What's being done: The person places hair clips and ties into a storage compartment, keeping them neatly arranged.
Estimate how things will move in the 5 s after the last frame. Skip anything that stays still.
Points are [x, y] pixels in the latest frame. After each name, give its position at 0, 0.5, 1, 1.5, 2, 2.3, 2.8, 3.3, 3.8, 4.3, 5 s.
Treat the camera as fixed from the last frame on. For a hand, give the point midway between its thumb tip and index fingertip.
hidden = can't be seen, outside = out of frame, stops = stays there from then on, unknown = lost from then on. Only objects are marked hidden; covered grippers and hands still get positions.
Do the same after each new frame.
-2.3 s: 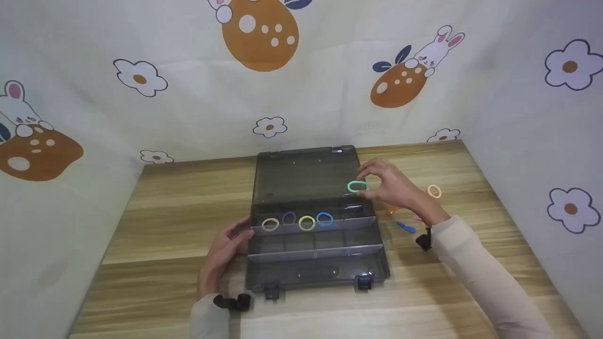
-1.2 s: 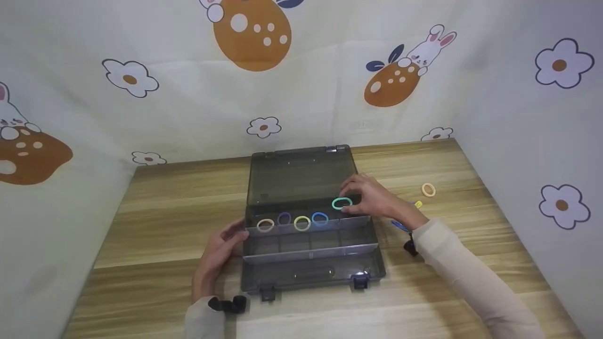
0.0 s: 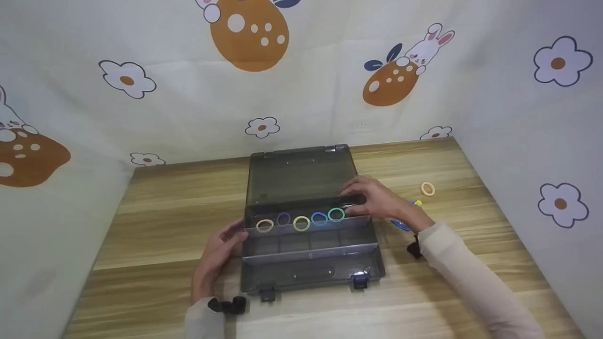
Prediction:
peach hair tie: [428, 188] [428, 188] [428, 188] [428, 188] [428, 189] [428, 189] [425, 188] [415, 180] [390, 180] [366, 190] [356, 202]
right hand: [340, 207] [362, 203] [396, 193] [422, 189] [423, 192] [423, 194] [421, 194] [412, 188] [387, 186] [362, 196] [352, 208]

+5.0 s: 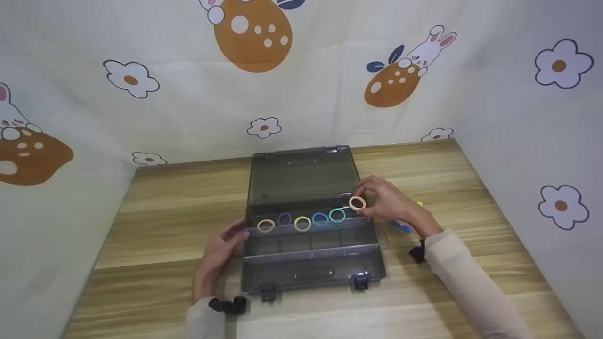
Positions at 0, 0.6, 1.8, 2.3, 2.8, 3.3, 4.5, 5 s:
peach hair tie: [357, 202] [355, 216] stops
orange hair clip: hidden hidden [389, 207] [385, 207] [383, 198] [367, 189] [278, 216] [263, 230]
right hand: [353, 209] [362, 204] [386, 209] [385, 210] [387, 203] [369, 195] [282, 220] [267, 232]

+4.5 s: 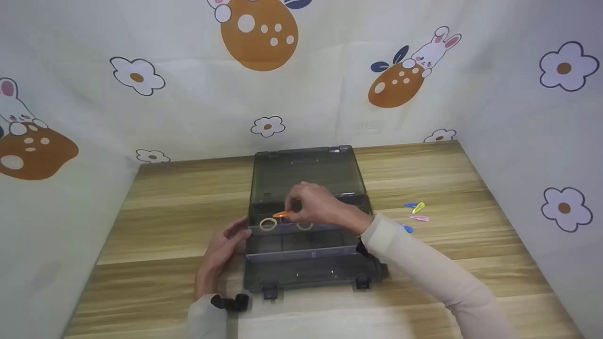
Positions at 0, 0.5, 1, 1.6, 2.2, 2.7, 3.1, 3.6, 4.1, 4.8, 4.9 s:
orange hair clip: [281, 215] [265, 229] [259, 238] [263, 241] [267, 244] stops
right hand: [285, 218] [269, 231] [263, 240] [262, 245] [291, 229] [335, 223] [367, 217] [408, 210] [418, 208] stops

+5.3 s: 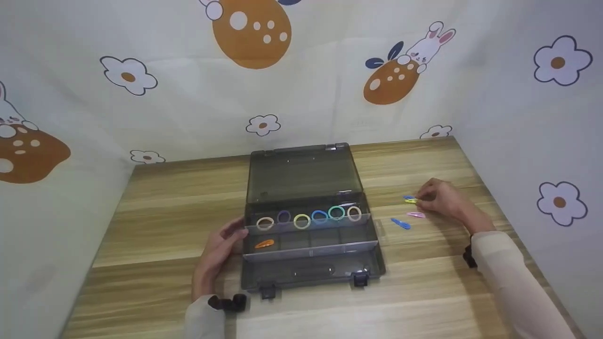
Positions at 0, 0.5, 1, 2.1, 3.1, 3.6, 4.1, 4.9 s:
yellow hair clip: [412, 201] [412, 199] [412, 198] [410, 202] [409, 205] [408, 205] [409, 204] [391, 190]
right hand: [413, 205] [413, 203] [413, 203] [413, 206] [416, 205] [407, 213] [409, 213] [391, 196]

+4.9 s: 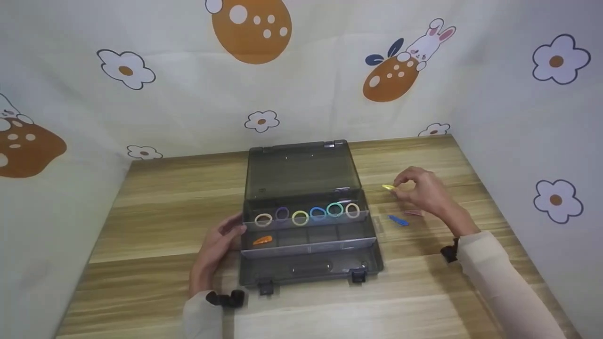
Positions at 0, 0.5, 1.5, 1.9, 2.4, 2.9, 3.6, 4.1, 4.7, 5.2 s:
yellow hair clip: [389, 187] [354, 187] [281, 211] [276, 222] [277, 232] [278, 236] [282, 239] stops
right hand: [390, 193] [355, 193] [282, 216] [279, 225] [279, 234] [280, 239] [290, 230] [328, 217] [384, 211] [409, 211]

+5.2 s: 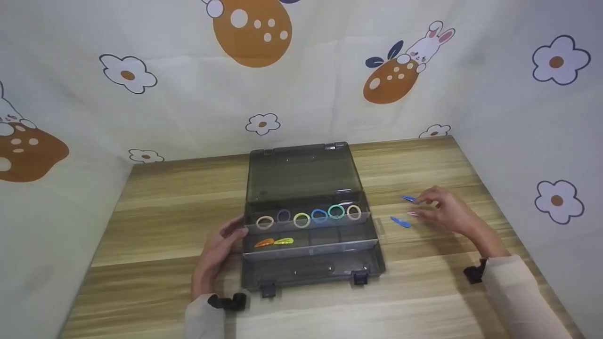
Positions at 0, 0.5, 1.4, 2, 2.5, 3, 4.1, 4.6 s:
pink hair clip: [415, 214] [415, 213] [410, 206] [382, 197] [339, 204] [310, 213] [299, 236] [300, 238]
right hand: [410, 213] [415, 215] [410, 212] [383, 202] [342, 210] [311, 218] [300, 238] [300, 238]

